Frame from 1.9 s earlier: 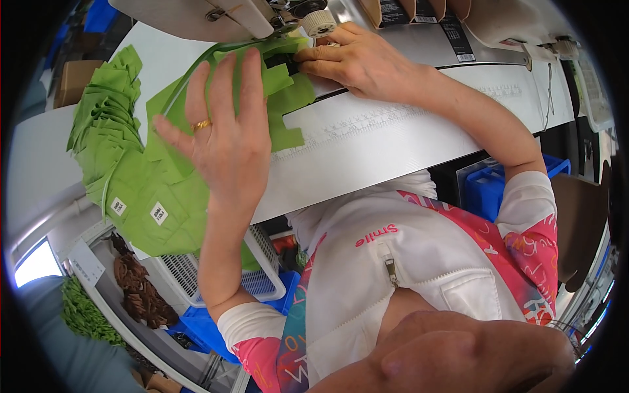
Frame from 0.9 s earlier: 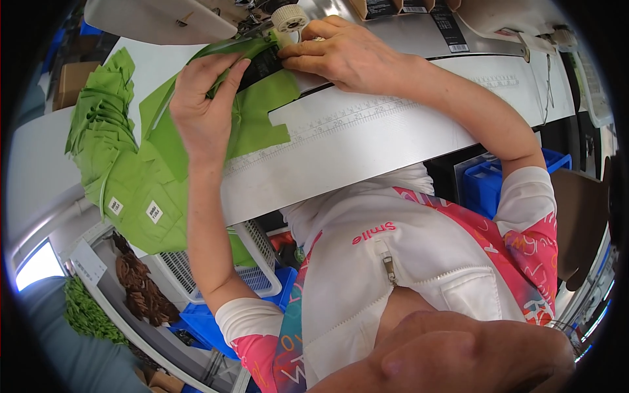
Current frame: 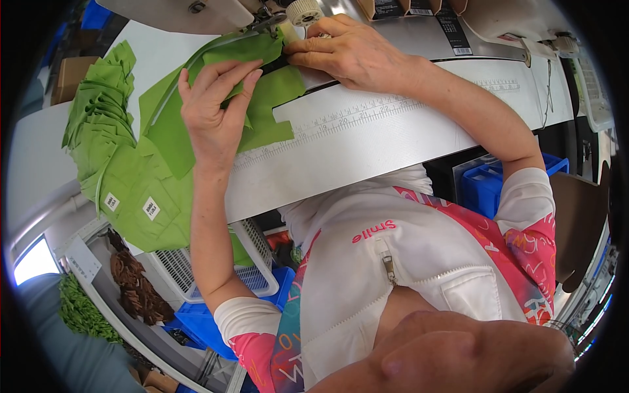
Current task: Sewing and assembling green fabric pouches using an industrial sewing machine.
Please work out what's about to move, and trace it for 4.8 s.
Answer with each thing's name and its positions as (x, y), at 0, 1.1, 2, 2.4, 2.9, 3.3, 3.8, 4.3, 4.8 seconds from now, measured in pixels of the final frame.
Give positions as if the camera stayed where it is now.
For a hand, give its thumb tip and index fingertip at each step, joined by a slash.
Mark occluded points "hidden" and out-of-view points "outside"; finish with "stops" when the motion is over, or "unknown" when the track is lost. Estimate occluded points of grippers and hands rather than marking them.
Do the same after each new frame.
green fabric pouch with pale zipper: (218, 98) (215, 102) (202, 87) (185, 75) (224, 88) (262, 136) (269, 145) (260, 154) (262, 152)
green fabric piece with white label: (159, 202) (159, 202) (159, 202) (159, 202) (159, 202) (179, 263) (216, 263) stops
left hand: (258, 76)/(258, 64) (274, 105)/(284, 92) (270, 72)/(276, 60) (257, 47)/(259, 37) (188, 101)/(170, 97) (207, 166)/(210, 165) (270, 137)/(258, 99) (264, 81)/(248, 71) (276, 63)/(265, 67)
right hand: (324, 63)/(294, 58) (324, 62)/(298, 57) (320, 65)/(301, 59) (313, 46)/(297, 37) (334, 82)/(308, 61) (351, 106)/(329, 81) (328, 115)/(306, 92) (305, 127)/(290, 100) (306, 122)/(294, 96)

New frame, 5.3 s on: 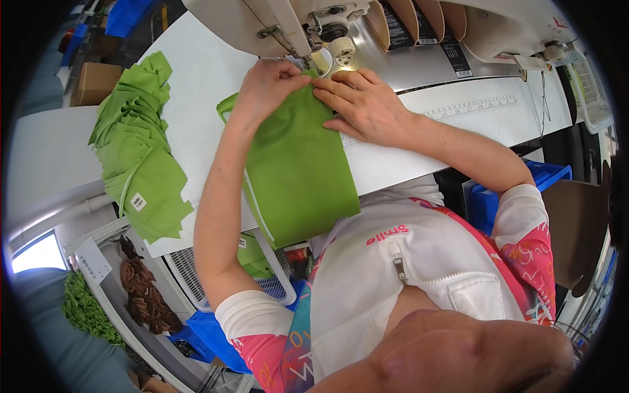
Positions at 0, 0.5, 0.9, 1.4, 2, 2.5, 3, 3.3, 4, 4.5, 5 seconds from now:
green fabric pouch with pale zipper: (295, 162) (299, 160) (300, 157) (295, 156) (298, 163) (296, 152) (282, 126) (276, 111) (263, 77) (236, 56) (243, 76)
left hand: (305, 79)/(293, 84) (309, 86)/(301, 79) (305, 83)/(304, 74) (316, 132)/(311, 114) (349, 210)/(354, 204) (349, 211)/(354, 201) (334, 179)/(342, 165) (327, 149)/(330, 140) (310, 103)/(312, 95) (287, 71)/(298, 60) (238, 78)/(221, 80)
right hand: (330, 123)/(322, 91) (331, 119)/(322, 80) (329, 111)/(323, 75) (378, 156)/(370, 140) (368, 211)/(365, 215) (380, 210)/(373, 204) (370, 174)/(364, 169) (358, 148)/(354, 143) (339, 98)/(331, 93) (338, 75)/(324, 63) (346, 74)/(338, 59)

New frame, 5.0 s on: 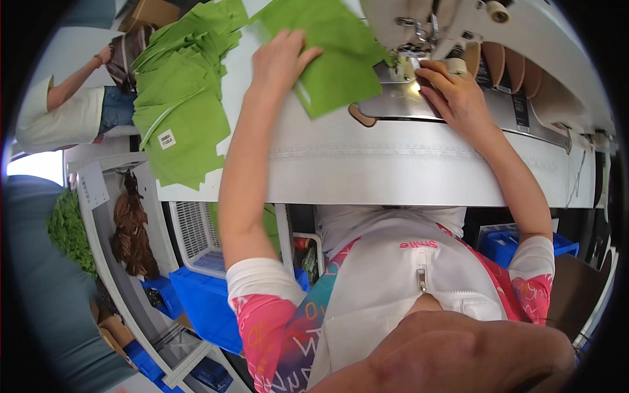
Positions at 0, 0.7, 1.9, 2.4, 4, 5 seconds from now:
green fabric pouch with pale zipper: (322, 51) (330, 136) (331, 106) (333, 104) (326, 102) (328, 110)
left hand: (317, 50)/(299, 47) (355, 93)/(347, 87) (385, 62)/(375, 52) (375, 66)/(371, 46) (391, 130)/(393, 113) (388, 135)/(397, 123)
right hand: (426, 88)/(423, 72) (397, 143)/(392, 116) (402, 110)/(403, 78) (423, 121)/(423, 97) (397, 132)/(393, 138) (409, 119)/(400, 135)

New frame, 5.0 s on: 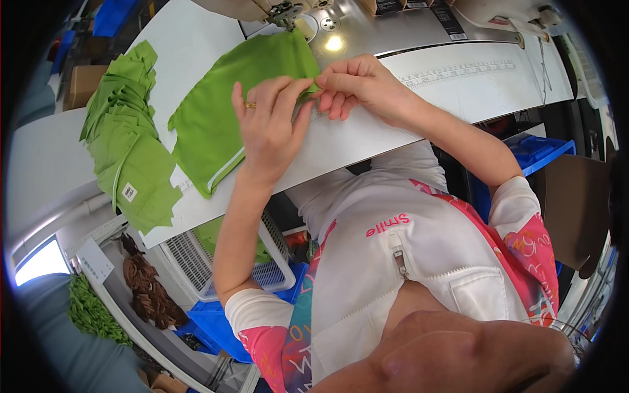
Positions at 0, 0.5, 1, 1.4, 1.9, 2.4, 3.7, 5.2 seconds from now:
green fabric pouch with pale zipper: (236, 106) (237, 102) (235, 92) (226, 80) (213, 73) (207, 76) (196, 78) (274, 126)
left hand: (309, 103)/(309, 87) (299, 104)/(313, 96) (300, 102)/(310, 90) (293, 67)/(300, 58) (282, 43)/(292, 33) (277, 45)/(288, 33) (275, 44)/(281, 34) (322, 135)/(301, 108)
right hand: (318, 78)/(318, 97) (333, 92)/(333, 97) (329, 50)/(309, 47) (330, 55)/(314, 52) (325, 33)/(311, 27) (322, 39)/(307, 34) (318, 35)/(308, 30) (337, 100)/(348, 101)

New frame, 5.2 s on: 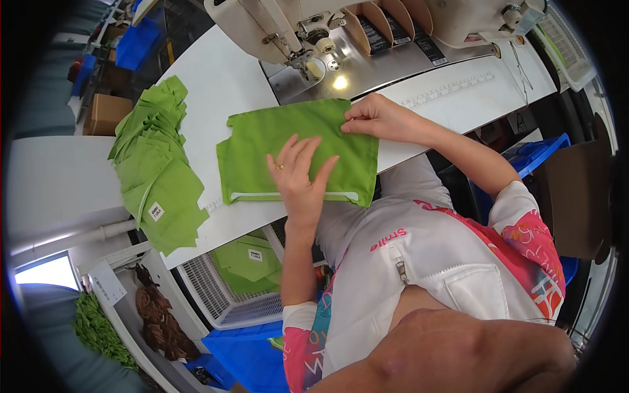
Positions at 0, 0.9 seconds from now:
left hand: (336, 163)/(317, 139) (296, 156)/(295, 151)
right hand: (346, 132)/(355, 132) (317, 157)/(304, 143)

